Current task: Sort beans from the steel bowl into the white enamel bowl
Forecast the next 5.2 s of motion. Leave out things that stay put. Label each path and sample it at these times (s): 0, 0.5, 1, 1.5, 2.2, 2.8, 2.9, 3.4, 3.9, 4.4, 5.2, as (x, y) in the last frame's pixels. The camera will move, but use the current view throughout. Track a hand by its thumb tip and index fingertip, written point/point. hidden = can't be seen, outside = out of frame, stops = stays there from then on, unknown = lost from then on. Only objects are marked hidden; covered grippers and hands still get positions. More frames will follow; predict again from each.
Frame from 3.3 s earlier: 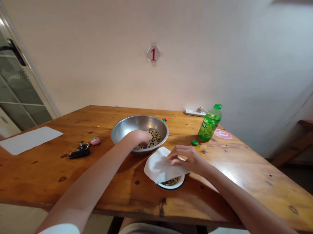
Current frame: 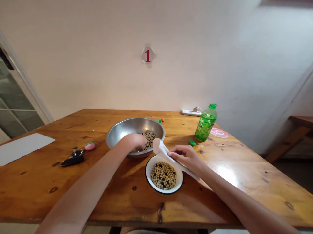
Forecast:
white paper tissue: (169, 156) (171, 156) (171, 164) (170, 163) (172, 159) (174, 161) (174, 161) (174, 160) (177, 156) (179, 155) (173, 154)
left hand: (139, 150)/(140, 154) (130, 135)/(129, 135) (137, 144)/(138, 143) (133, 148)/(135, 147) (134, 148)/(130, 144) (141, 146)/(139, 141) (144, 149)/(143, 146) (142, 152)/(145, 151) (143, 149)/(142, 151) (166, 145)/(164, 146) (167, 150)/(167, 150)
right hand: (167, 154)/(168, 158) (168, 152)/(169, 155) (165, 155)/(169, 158) (166, 154)/(167, 158) (170, 150)/(172, 155) (171, 149)/(173, 153) (171, 149)/(173, 153) (172, 148)/(174, 152) (175, 142)/(176, 147) (175, 142)/(175, 145) (169, 151)/(169, 154)

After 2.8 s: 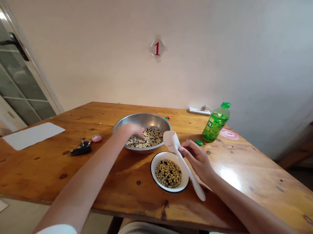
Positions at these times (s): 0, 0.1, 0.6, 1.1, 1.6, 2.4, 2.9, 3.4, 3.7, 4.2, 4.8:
white paper tissue: (181, 159) (181, 159) (182, 159) (184, 155) (187, 154) (181, 152) (180, 154) (181, 159) (181, 162) (180, 154) (183, 152)
left hand: (147, 141)/(145, 136) (149, 145)/(148, 141) (148, 148)/(150, 147) (149, 144)/(148, 147) (174, 143)/(171, 143) (174, 148)/(174, 147) (174, 151)/(173, 149) (174, 151)/(172, 148) (174, 152)/(173, 150) (154, 132)/(151, 132) (145, 147)/(146, 150)
right hand: (179, 147)/(180, 151) (179, 147)/(180, 152) (180, 146)/(181, 151) (183, 140)/(183, 146) (183, 140)/(182, 144) (176, 149)/(176, 152) (177, 152)/(180, 151) (177, 150)/(175, 156) (173, 155)/(173, 156) (176, 152)/(178, 156) (186, 143)/(179, 151)

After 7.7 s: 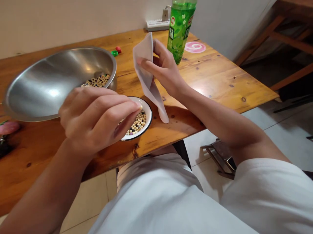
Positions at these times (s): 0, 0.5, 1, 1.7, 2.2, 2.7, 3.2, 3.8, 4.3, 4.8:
white paper tissue: (147, 75) (144, 75) outside hidden hidden hidden (83, 24) (96, 2) hidden hidden
yellow soybean: (141, 107) (125, 101) (100, 67) hidden hidden hidden hidden hidden hidden hidden
left hand: (133, 111)/(137, 106) (120, 104)/(128, 94) unknown
right hand: (137, 58)/(149, 62) (133, 58)/(141, 60) unknown

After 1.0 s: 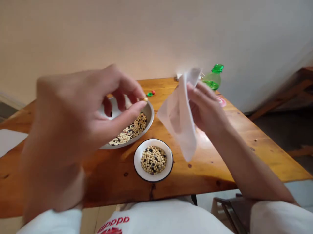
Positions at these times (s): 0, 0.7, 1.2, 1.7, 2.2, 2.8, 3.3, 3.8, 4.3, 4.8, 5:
white paper tissue: (181, 114) (151, 127) (154, 130) (151, 123) (161, 136) (168, 125) (169, 127) (168, 120) (152, 113) (138, 121) (146, 118)
yellow soybean: (155, 141) (147, 109) hidden hidden hidden hidden hidden hidden hidden hidden hidden
right hand: (178, 90)/(176, 93) (142, 105)/(152, 116) (148, 129)/(160, 136) (145, 126)/(152, 133) (159, 133)/(159, 140) (171, 121)/(173, 128) (183, 125)/(160, 124) (179, 117)/(168, 121) (150, 97)/(157, 107) (138, 104)/(145, 108) (143, 107)/(147, 105)

